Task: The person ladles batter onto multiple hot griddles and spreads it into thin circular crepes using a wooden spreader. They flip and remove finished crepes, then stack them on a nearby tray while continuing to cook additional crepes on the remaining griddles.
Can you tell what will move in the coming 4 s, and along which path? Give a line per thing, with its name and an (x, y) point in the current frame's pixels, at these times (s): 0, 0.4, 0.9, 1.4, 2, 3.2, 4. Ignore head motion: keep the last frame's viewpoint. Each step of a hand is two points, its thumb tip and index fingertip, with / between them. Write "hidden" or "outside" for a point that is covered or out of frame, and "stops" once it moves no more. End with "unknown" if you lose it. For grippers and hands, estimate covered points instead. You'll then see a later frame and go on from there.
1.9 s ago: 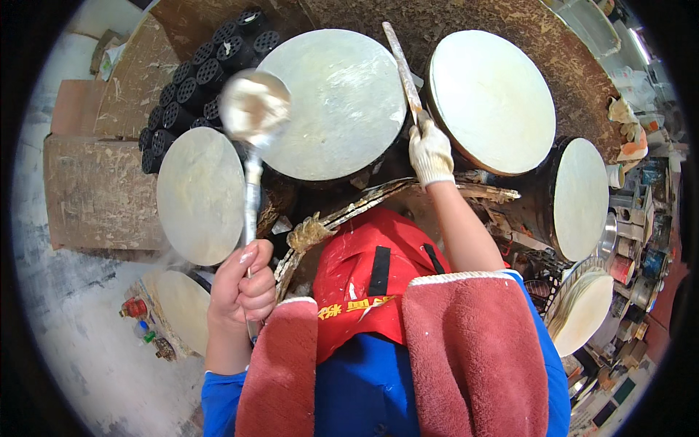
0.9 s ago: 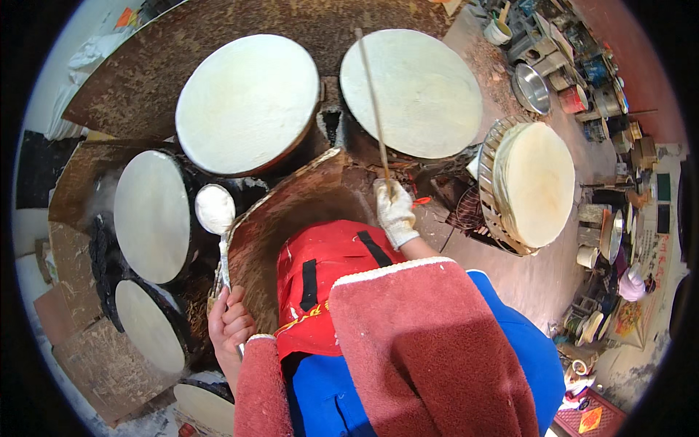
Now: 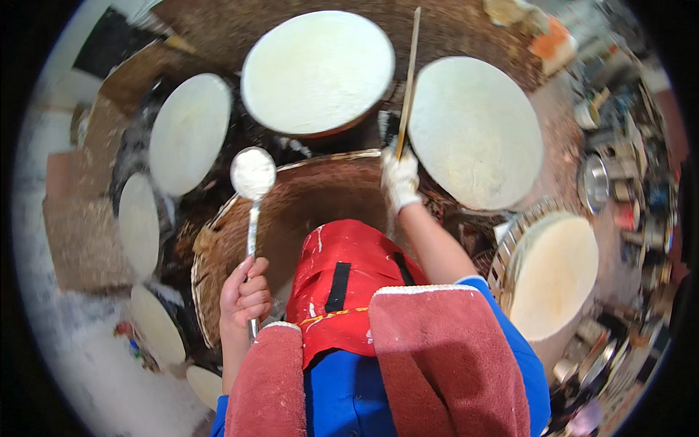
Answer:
metal ladle: (255, 214) (232, 249) (195, 251) (193, 256) (209, 258) (191, 251) (196, 260)
flat wooden spreader: (410, 87) (209, 220) (211, 286) (208, 284) (212, 282) (208, 286) (216, 296)
left hand: (248, 258)/(246, 275) (240, 269)/(242, 283) (209, 282)/(206, 293) (204, 282)/(206, 289) (215, 278)/(214, 284) (206, 281)/(205, 287) (213, 289)/(209, 300)
right hand: (391, 150)/(400, 148) (262, 247)/(260, 227) (353, 163)/(357, 161) (325, 163)/(337, 170) (337, 150)/(336, 154) (365, 206)/(363, 189) (411, 228)/(415, 228)

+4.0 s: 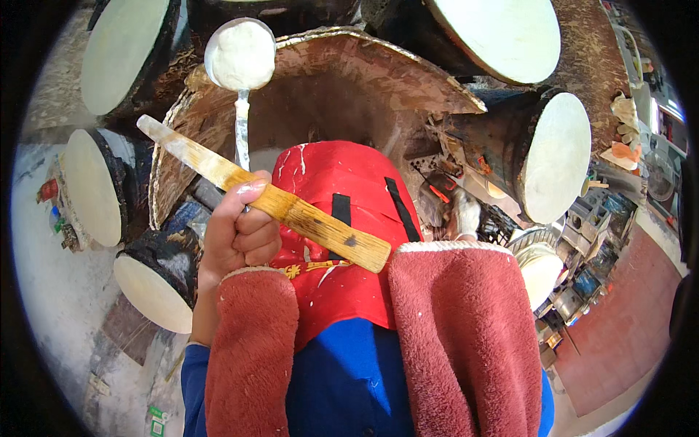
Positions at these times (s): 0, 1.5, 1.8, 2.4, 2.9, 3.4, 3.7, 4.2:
metal ladle: (241, 115) (326, 93) (199, 71) (161, 78) (180, 153) (108, 274) (101, 276) (87, 261)
flat wooden spreader: (262, 197) (332, 173) (220, 141) (173, 122) (200, 192) (151, 314) (123, 295) (106, 282)
left hand: (257, 182)/(244, 200) (325, 166)/(320, 179) (240, 133)/(227, 160) (205, 102)/(191, 152) (231, 178)/(225, 215) (151, 310)/(162, 325) (122, 292)/(126, 305) (106, 279)/(107, 288)
right hand: (460, 189)/(458, 189) (463, 118)/(465, 104) outside (481, 100)/(483, 101) (382, 108)/(386, 100) (236, 144)/(252, 147) (140, 114)/(138, 127) (167, 56)/(163, 56)

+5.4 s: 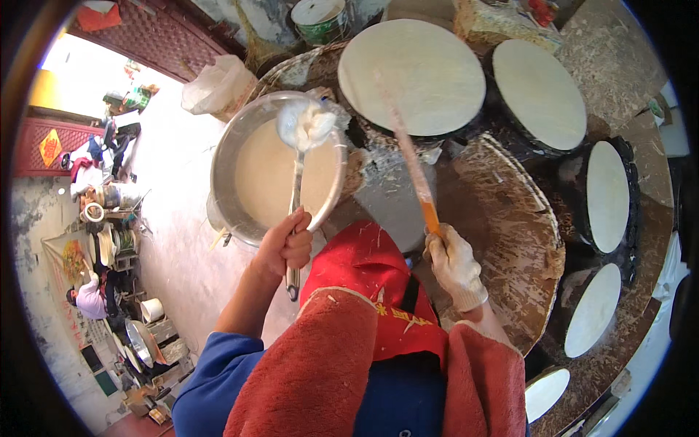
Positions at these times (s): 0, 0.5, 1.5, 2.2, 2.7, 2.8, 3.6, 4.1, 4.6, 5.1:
metal ladle: (298, 175) (299, 185) (144, 136) (249, 204) (80, 146) (128, 148) (370, 233) (514, 353) (539, 368) (551, 378)
flat wooden spreader: (414, 166) (320, 179) (230, 120) (368, 187) (398, 187) (392, 191) (484, 285) (479, 392) (545, 384) (561, 391)
left hand: (299, 209)/(293, 230) (306, 207)/(298, 211) (161, 174)/(156, 195) (247, 214)/(238, 227) (93, 167)/(93, 191) (140, 175)/(136, 197) (351, 245)/(332, 253) (469, 363)/(456, 364) (528, 365)/(529, 366) unknown
right hand: (435, 239)/(432, 234) (337, 223)/(344, 211) (297, 236)/(287, 209) (379, 289)/(386, 268) (385, 284)/(396, 264) (379, 287)/(390, 265) (425, 336)/(442, 326) (432, 386)/(437, 384) (501, 400)/(508, 406) (520, 419)/(521, 418)

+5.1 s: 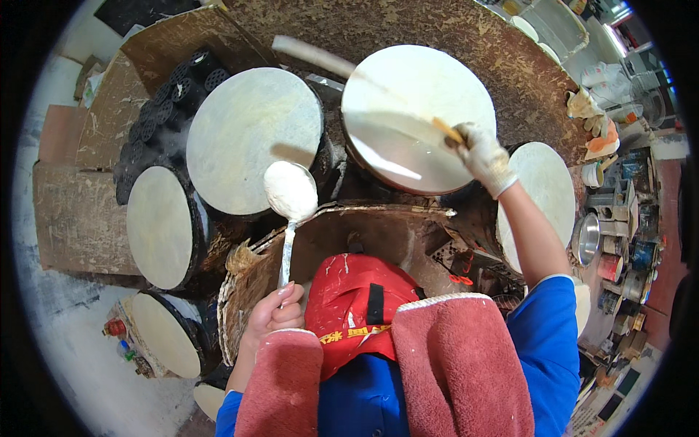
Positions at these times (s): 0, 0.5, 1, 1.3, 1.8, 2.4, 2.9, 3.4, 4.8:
metal ladle: (336, 268) (342, 215) (479, 229) (514, 234) (515, 151) (381, 52) (337, 7) (217, 47) (225, 151)
flat wooden spreader: (377, 90) (645, 189) (550, 386) (526, 382) (547, 293) (479, 150) (488, 143) (472, 123) (434, 74)
thin round white crepe: (418, 109) (570, 123) (553, 322) (541, 320) (560, 324) stops
right hand: (456, 144)/(454, 140) (622, 185)/(617, 196) (545, 373)/(541, 372) (527, 373)/(523, 372) (536, 303)/(547, 295) (453, 201)/(454, 193) (459, 180)/(463, 176) (462, 173)/(464, 167) (472, 110)/(468, 106)

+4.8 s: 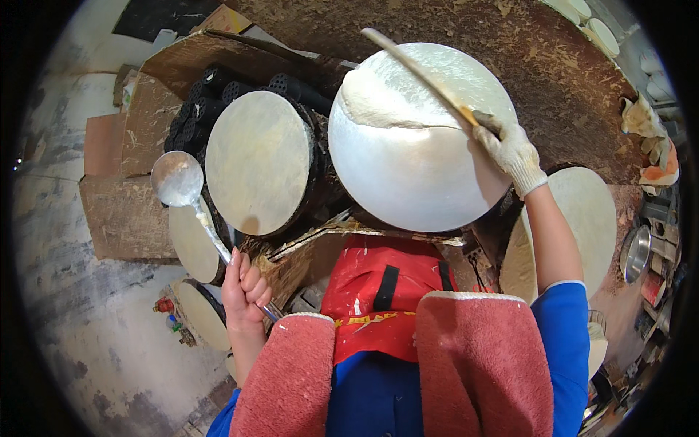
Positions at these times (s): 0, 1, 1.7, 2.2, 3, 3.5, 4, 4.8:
metal ladle: (203, 221) (205, 247) (176, 253) (178, 243) (209, 254) (239, 263) (245, 253) (363, 185)
flat wooden spreader: (431, 83) (398, 229) (371, 197) (412, 212) (383, 236) (423, 243) (469, 166) (436, 194)
left hand: (233, 252)/(239, 275) (225, 272)/(227, 291) (196, 274)/(197, 290) (197, 265)/(197, 284) unknown
right hand: (480, 130)/(480, 121) (416, 300)/(419, 295) (351, 225)/(344, 219) (400, 234)/(381, 230) (392, 292)/(381, 295) (444, 304)/(434, 304) (471, 241)/(469, 236) (442, 253)/(441, 250)

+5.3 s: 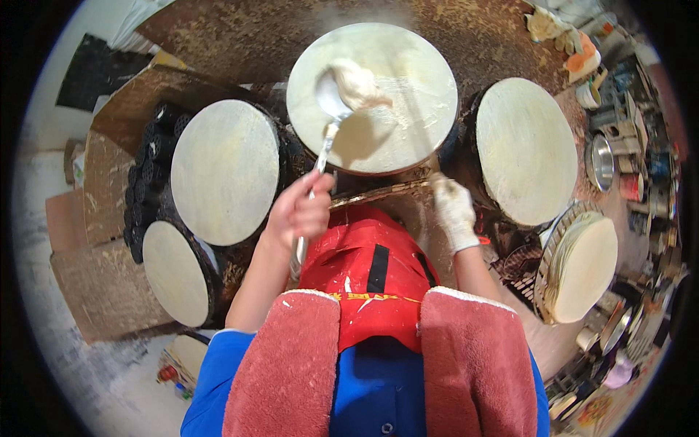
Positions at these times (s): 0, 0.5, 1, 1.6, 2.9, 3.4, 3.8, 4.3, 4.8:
metal ladle: (329, 138) (261, 252) (218, 328) (173, 337) (388, 238) (434, 237) (436, 226) (391, 250) (431, 241)
flat wooden spreader: (421, 126) (291, 188) (244, 347) (215, 375) (391, 355) (416, 325) (416, 329) (395, 311) (411, 305)
thin round pale crepe: (526, 151) (526, 151) (526, 151) (526, 151) (526, 151) (526, 151) (528, 156) (538, 132) (623, 231)
left hand: (317, 172)/(311, 187) (276, 281)/(280, 298) (242, 342)/(241, 348) (197, 370)/(206, 375) (386, 345)/(376, 352) (412, 302)/(412, 312) (410, 308)/(407, 312) (388, 300)/(388, 308) (404, 291)/(413, 294)
right hand: (441, 178)/(435, 179) (356, 229)/(355, 226) (243, 258)/(247, 268) (298, 146)/(299, 151) (526, 226)/(522, 226) (460, 199)/(456, 190) (526, 222)/(544, 199) (591, 166)/(590, 161) (630, 291)/(627, 289)

